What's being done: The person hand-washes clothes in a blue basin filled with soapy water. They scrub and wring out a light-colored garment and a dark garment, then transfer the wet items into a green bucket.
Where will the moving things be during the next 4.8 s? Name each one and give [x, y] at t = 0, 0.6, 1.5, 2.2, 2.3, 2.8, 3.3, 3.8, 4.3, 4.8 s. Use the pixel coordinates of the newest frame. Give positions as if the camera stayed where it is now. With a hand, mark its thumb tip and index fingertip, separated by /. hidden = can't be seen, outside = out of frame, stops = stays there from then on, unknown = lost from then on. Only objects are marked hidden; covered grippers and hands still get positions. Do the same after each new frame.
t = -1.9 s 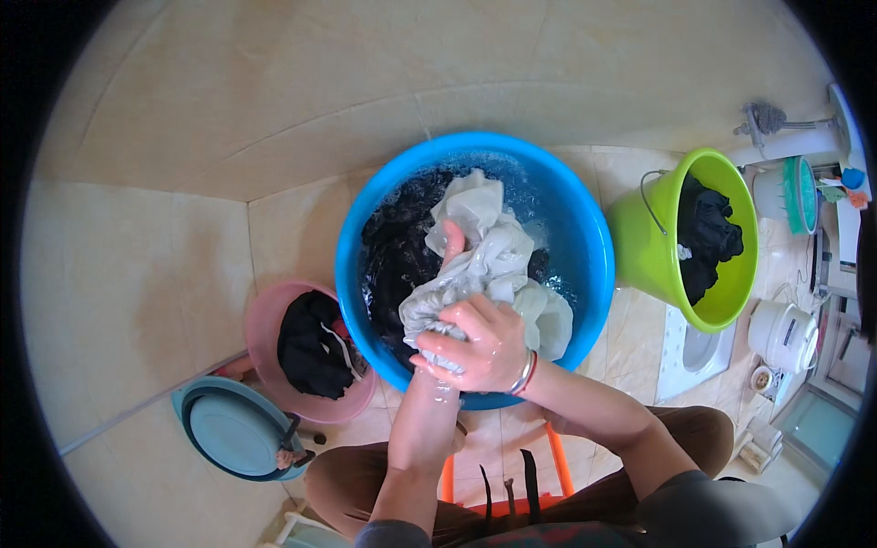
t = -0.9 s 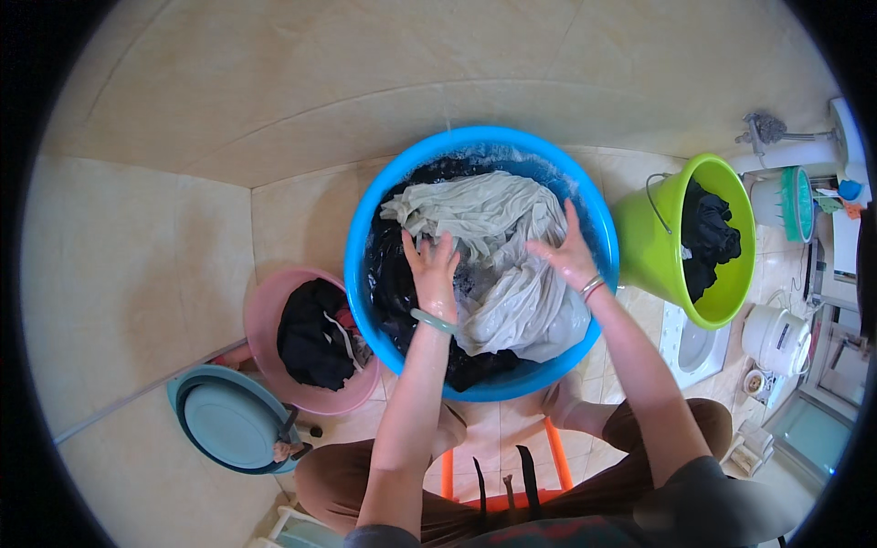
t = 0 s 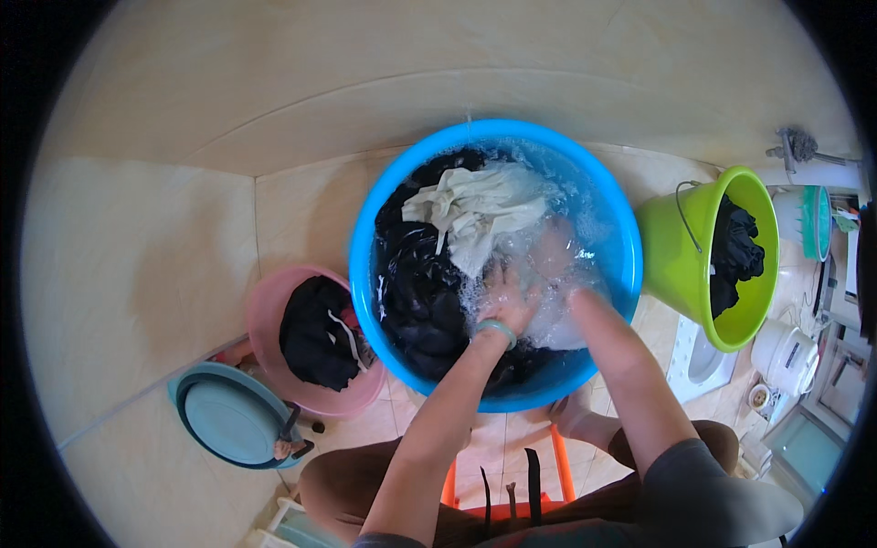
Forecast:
light grey garment: [493, 226] [550, 247] [567, 303] [548, 293] [534, 288] [508, 240] [579, 297] [569, 325] [545, 321] [569, 335]
left hand: [538, 286]/[510, 253] [604, 327]/[542, 238] [527, 334]/[515, 210] [605, 365]/[576, 245] [593, 324]/[565, 246] [546, 281]/[537, 179] [587, 321]/[583, 243] [606, 325]/[596, 277] [590, 286]/[554, 246] [581, 373]/[593, 285]
right hand: [535, 244]/[543, 218] [597, 243]/[594, 208] [617, 342]/[639, 198] [718, 282]/[623, 166] [721, 290]/[606, 162] [526, 355]/[602, 225] [646, 331]/[647, 135] [569, 269]/[601, 219] [546, 242]/[581, 197] [656, 339]/[573, 135]

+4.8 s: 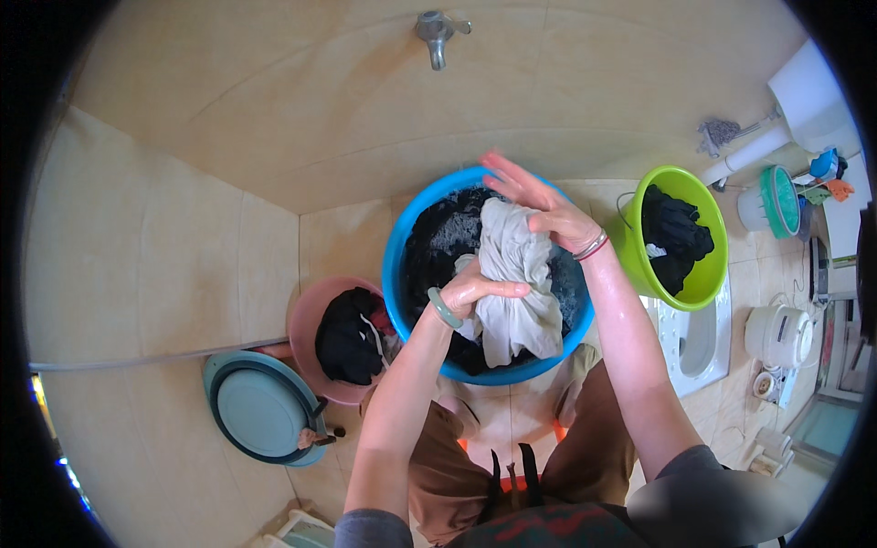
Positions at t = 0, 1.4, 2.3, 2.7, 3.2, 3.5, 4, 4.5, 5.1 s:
light grey garment: [515, 274] [508, 313] [486, 271] [507, 280] [521, 290] [519, 288] [499, 302] [503, 315] [504, 324]
left hand: [523, 289]/[529, 248] [524, 263]/[506, 252] [446, 248]/[506, 251] [483, 264]/[516, 269] [530, 304]/[548, 308] [535, 303]/[541, 308] [461, 248]/[516, 256] [498, 269]/[524, 278] [516, 281]/[531, 285]
right hand: [530, 227]/[490, 160] [485, 216]/[487, 218] [497, 310]/[503, 288] [568, 259]/[527, 273] [529, 246]/[505, 248] [513, 262]/[516, 237] [520, 252]/[519, 235] [513, 280]/[522, 247] [531, 268]/[533, 251]

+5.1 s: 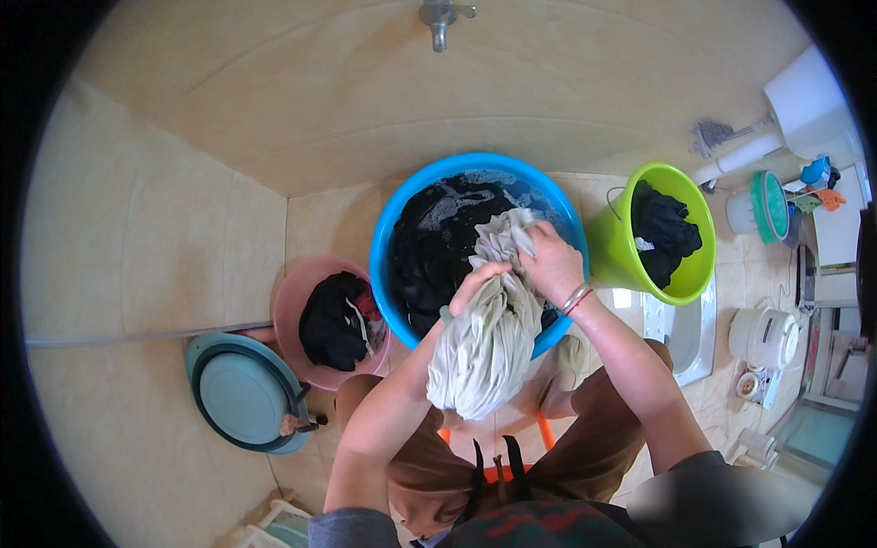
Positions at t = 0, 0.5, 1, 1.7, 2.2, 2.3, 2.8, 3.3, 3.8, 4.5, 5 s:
light grey garment: [493, 308] [489, 312] [484, 312] [501, 315] [487, 312] [479, 315] [479, 320] [489, 334] [487, 342] [485, 347] [484, 340]
left hand: [507, 265]/[522, 270] [495, 244]/[510, 237] [481, 240]/[521, 250] [524, 294]/[533, 296] [493, 242]/[509, 241] [492, 236]/[505, 236] [481, 234]/[516, 232] [492, 240]/[533, 245] [536, 260]/[541, 256] [536, 281]/[538, 274] [522, 282]/[530, 305]
right hand: [522, 254]/[524, 236] [519, 259]/[509, 246] [548, 233]/[503, 238] [513, 251]/[513, 219] [507, 229]/[515, 219] [504, 230]/[513, 221] [510, 250]/[511, 215] [582, 203]/[531, 193] [524, 218]/[522, 207] [495, 229]/[500, 228] [522, 224]/[517, 216]

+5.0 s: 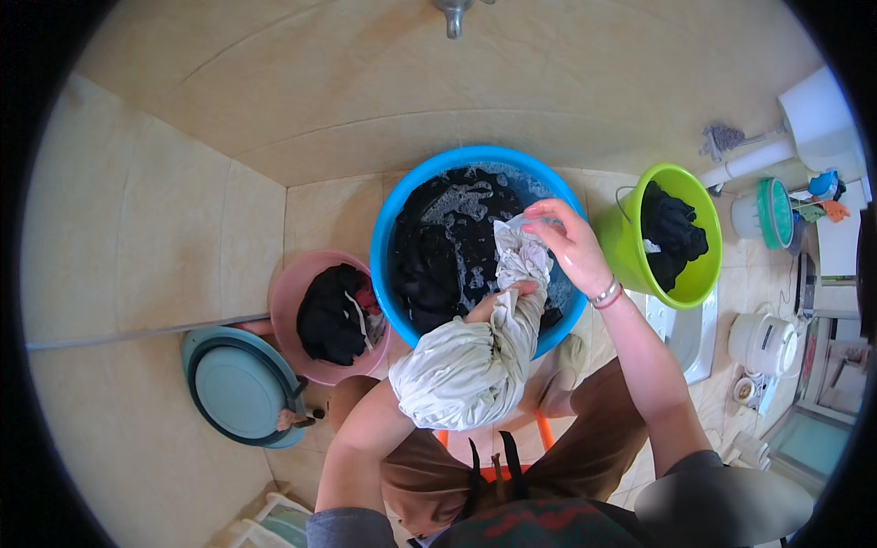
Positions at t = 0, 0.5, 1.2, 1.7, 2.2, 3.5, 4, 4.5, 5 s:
light grey garment: [491, 340] [470, 331] [487, 339] [494, 350] [491, 340] [490, 355] [494, 338] [536, 284] [578, 300]
left hand: [532, 282]/[539, 306] [509, 259]/[517, 280] [527, 261]/[539, 267] [524, 293]/[536, 285] [506, 272]/[539, 288] [539, 298]/[537, 295] [477, 252]/[503, 254] [428, 296]/[439, 295] [492, 269]/[526, 256]
right hand: [536, 223]/[531, 214] [518, 303]/[509, 283] [530, 306]/[525, 298] [528, 310]/[529, 297] [556, 265]/[544, 228] [501, 226]/[498, 243] [529, 304]/[492, 271] [567, 331]/[564, 278] [639, 253]/[605, 249]

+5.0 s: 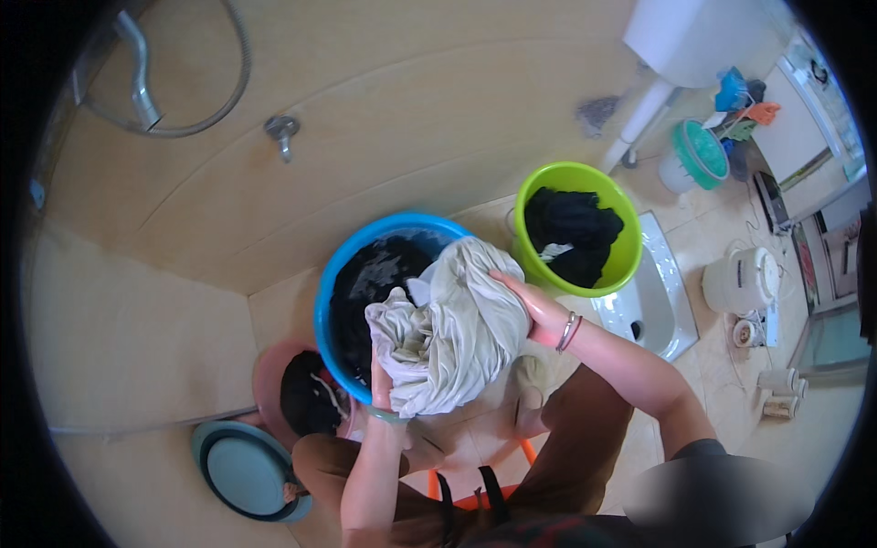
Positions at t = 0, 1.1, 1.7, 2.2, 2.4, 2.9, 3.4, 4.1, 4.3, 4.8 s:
light grey garment: [449, 329] [576, 240] [599, 234] [574, 242] [574, 242] [574, 242] [574, 242] [574, 242] [586, 232] [556, 239]
black garment with white trim: [391, 281] [391, 281] [391, 281] [391, 281] [407, 291] [364, 247] [368, 261] [389, 285] [394, 285] [368, 271]
left hand: [380, 325]/[408, 306] [574, 281]/[568, 247] [475, 326]/[473, 314] [397, 314]/[402, 310] [398, 315]/[402, 312] [391, 286]/[419, 284] [388, 298]/[409, 293] [400, 311]/[383, 310] [396, 313]/[381, 305] [388, 315]/[382, 303]
right hand: [500, 268]/[480, 275] [571, 276]/[590, 230] [544, 235]/[539, 226] [433, 326]/[414, 291] [439, 312]/[427, 292] [394, 319]/[396, 309] [375, 320]/[384, 316] [496, 228]/[488, 214] [526, 203]/[519, 198] [414, 324]/[403, 289]

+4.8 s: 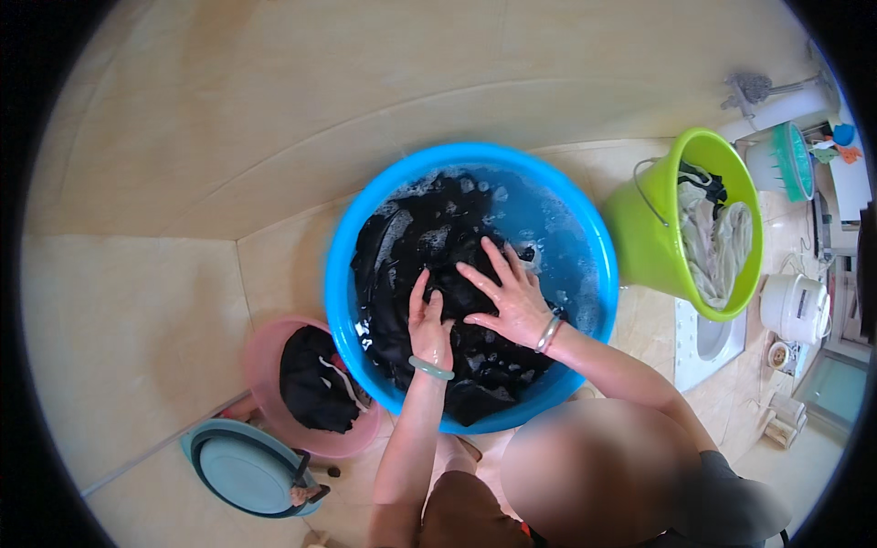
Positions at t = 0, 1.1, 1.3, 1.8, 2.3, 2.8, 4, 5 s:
black garment with white trim: [463, 281] [460, 288] [450, 278] [462, 291] [450, 302] [458, 284] [470, 282] [478, 276]
left hand: [439, 293]/[428, 272] [426, 285]/[454, 277] [427, 293]/[445, 280] [425, 288]/[425, 275] [420, 271]/[467, 273] [430, 280]/[445, 266] [345, 310]/[359, 296] [476, 296]/[470, 256]
right hand: [478, 311]/[469, 260] [418, 374]/[429, 360] [426, 316]/[445, 313] [499, 284]/[501, 249] [450, 383]/[440, 367] [418, 341]/[436, 331] [579, 236]/[575, 226] [503, 267]/[509, 241]

